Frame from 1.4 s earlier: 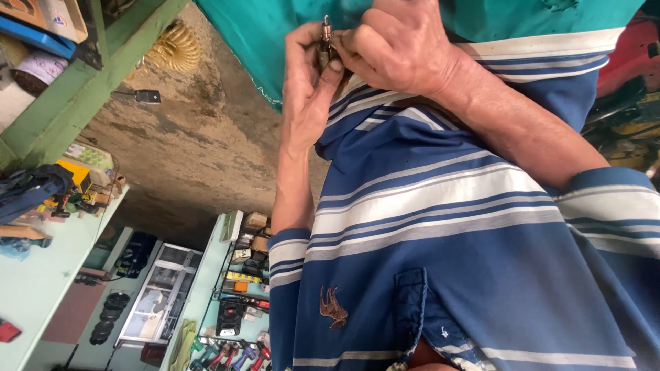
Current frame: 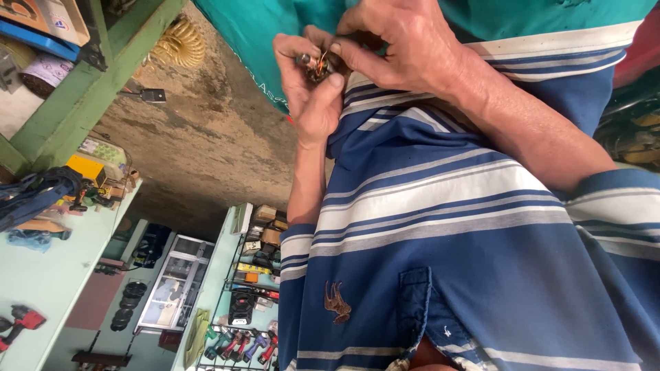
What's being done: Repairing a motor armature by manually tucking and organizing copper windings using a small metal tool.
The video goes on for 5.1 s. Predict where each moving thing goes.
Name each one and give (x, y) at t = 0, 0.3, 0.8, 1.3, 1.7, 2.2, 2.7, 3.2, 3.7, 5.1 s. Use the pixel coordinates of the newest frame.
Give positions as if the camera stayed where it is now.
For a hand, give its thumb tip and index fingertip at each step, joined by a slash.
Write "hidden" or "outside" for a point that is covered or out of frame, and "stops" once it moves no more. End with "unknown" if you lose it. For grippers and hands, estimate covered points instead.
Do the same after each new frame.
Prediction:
small motor armature with copper windings: (319, 67) (322, 58) (324, 68) (328, 74) (332, 77) (330, 82) (328, 84) (324, 82) (315, 78) (304, 20)
left hand: (337, 73)/(310, 57) (336, 67)/(320, 41) (336, 72)/(318, 57) (338, 75)/(323, 63) (333, 75)/(328, 72) (330, 85)/(324, 87) (332, 86)/(320, 89) (332, 91)/(312, 86) (319, 92)/(295, 84) outside/(298, 26)
right hand: (338, 37)/(347, 38) (341, 26)/(352, 33) (332, 44)/(364, 41) (328, 50)/(360, 43) (325, 49)/(357, 46) (336, 64)/(337, 56) (347, 76)/(335, 74) (348, 71)/(335, 71) (346, 59)/(335, 64) (346, 48)/(341, 42)

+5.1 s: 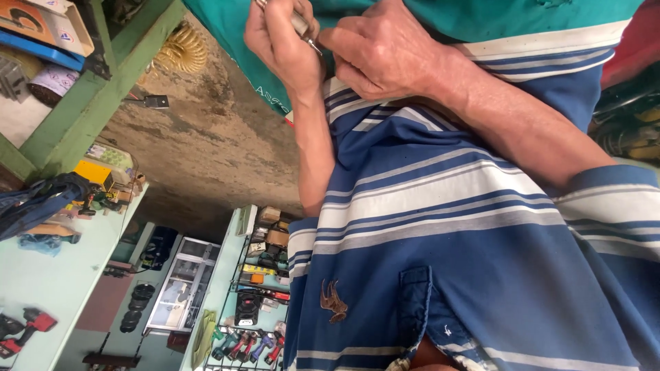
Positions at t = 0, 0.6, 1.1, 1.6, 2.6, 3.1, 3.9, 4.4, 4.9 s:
small motor armature with copper windings: (296, 23) (322, 28) (324, 40) (330, 49) (330, 52) (327, 46) (323, 53) (320, 60) (325, 62)
left hand: outside/(291, 29) outside/(320, 34) outside/(332, 11) (315, 0)/(338, 34) (317, 27)/(345, 12) (314, 22)/(332, 32) (312, 45)/(328, 35) (333, 74)/(323, 40) (329, 75)/(319, 37)
right hand: (338, 50)/(334, 44) (339, 42)/(342, 43) (325, 32)/(336, 32) unknown

